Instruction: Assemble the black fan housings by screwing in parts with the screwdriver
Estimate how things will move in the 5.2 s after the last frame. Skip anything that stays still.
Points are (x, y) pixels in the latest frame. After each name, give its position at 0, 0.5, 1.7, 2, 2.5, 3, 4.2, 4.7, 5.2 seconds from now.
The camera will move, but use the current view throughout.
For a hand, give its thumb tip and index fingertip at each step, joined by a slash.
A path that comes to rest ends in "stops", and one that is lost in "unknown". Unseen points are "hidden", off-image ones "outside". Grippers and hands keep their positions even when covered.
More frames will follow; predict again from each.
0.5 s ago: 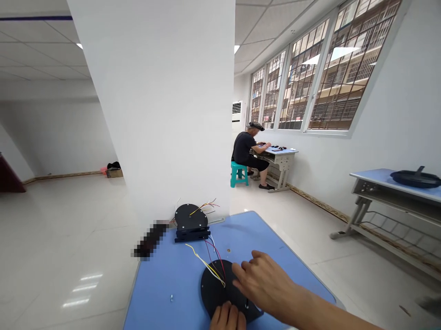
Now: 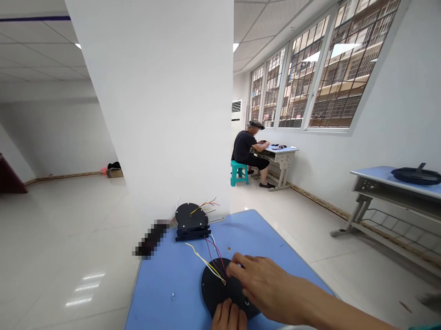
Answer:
red-handled screwdriver: hidden (252, 270) (224, 271) (225, 268) (215, 270) hidden hidden hidden hidden
small silver screw: (173, 296) (173, 296) (197, 291) (195, 288) (198, 281) hidden hidden hidden hidden
right hand: (242, 286)/(234, 278) (250, 267)/(241, 264) (223, 269)/(218, 270) (223, 266)/(218, 267) (213, 272)/(207, 271) (199, 264)/(192, 263) (190, 266)/(191, 253) (194, 266)/(192, 255) (194, 273)/(191, 257)

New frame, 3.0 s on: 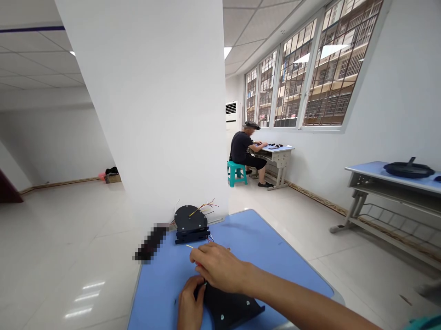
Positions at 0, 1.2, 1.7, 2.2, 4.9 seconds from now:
left hand: (205, 283)/(208, 281) (209, 291)/(204, 277) stops
right hand: (199, 266)/(192, 265) (190, 268)/(191, 255) (194, 268)/(192, 257) (194, 274)/(191, 259) (268, 280)/(264, 286)

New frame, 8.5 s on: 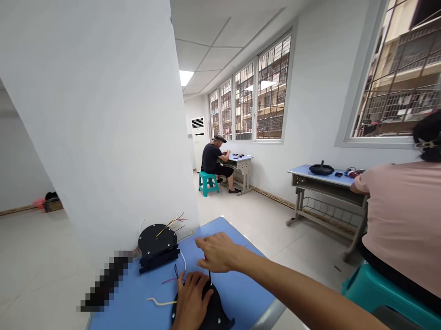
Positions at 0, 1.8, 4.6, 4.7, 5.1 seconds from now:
red-handled screwdriver: (209, 271) hidden hidden hidden (209, 247)
black fan housing with wires: (203, 307) hidden (237, 258) stops
black fan housing with wires: (158, 241) hidden (163, 248) (168, 260) (178, 289)

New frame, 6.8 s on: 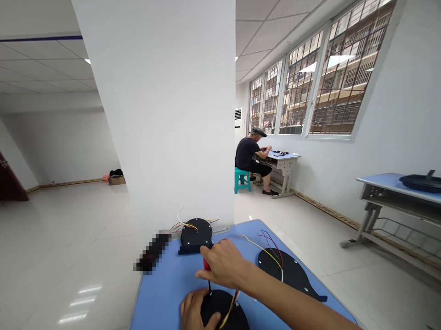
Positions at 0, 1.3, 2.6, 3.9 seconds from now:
red-handled screwdriver: (207, 269) (203, 271) (212, 264) (196, 298)
left hand: (211, 314)/(210, 291) (207, 297)/(211, 291) (207, 281)/(212, 283) unknown
right hand: (198, 274)/(206, 264) (200, 277)/(195, 269) (215, 259)/(208, 259) (197, 302)/(189, 302)

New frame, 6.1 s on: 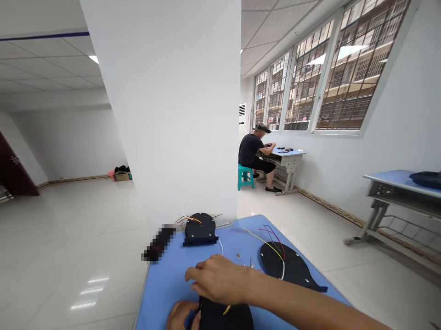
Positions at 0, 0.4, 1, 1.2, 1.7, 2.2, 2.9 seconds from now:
red-handled screwdriver: hidden (233, 258) (250, 269) (248, 269) (245, 273) (241, 277) (244, 274)
right hand: (193, 290)/(187, 281) (236, 256)/(232, 261) (252, 266)/(247, 272) (250, 264)/(245, 269) (246, 276)/(236, 272) (233, 266)/(232, 264) (242, 275)/(231, 267)

